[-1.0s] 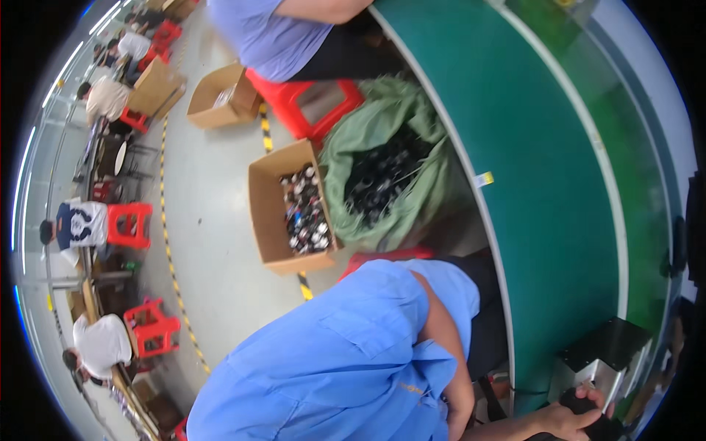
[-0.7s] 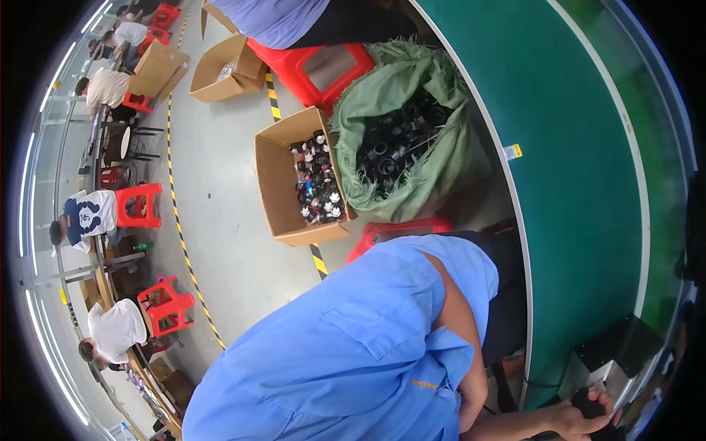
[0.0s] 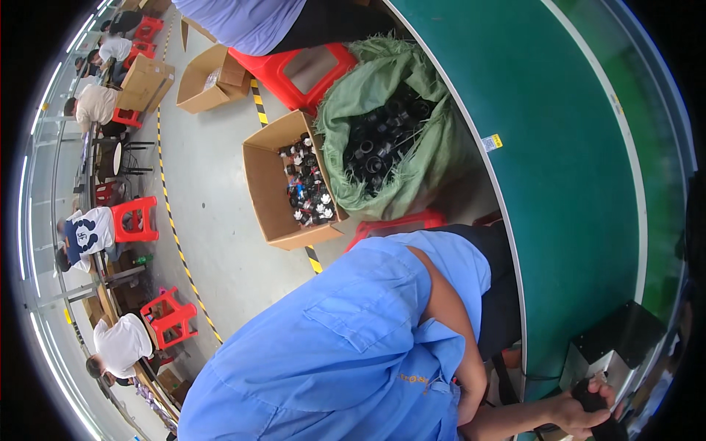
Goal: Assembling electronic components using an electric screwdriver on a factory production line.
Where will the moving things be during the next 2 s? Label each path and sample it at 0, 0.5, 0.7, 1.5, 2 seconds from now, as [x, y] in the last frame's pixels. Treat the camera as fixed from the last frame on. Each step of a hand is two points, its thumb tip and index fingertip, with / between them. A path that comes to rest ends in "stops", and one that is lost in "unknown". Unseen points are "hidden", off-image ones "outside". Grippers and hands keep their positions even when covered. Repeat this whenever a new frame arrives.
left hand: [445, 425]/[441, 427] [442, 425]/[439, 425] [441, 421]/[440, 420] [441, 419]/[442, 416] [441, 417]/[443, 412]
right hand: [615, 416]/[609, 393] [613, 415]/[625, 402] [614, 415]/[626, 404] [613, 414]/[622, 397] [612, 414]/[621, 395]

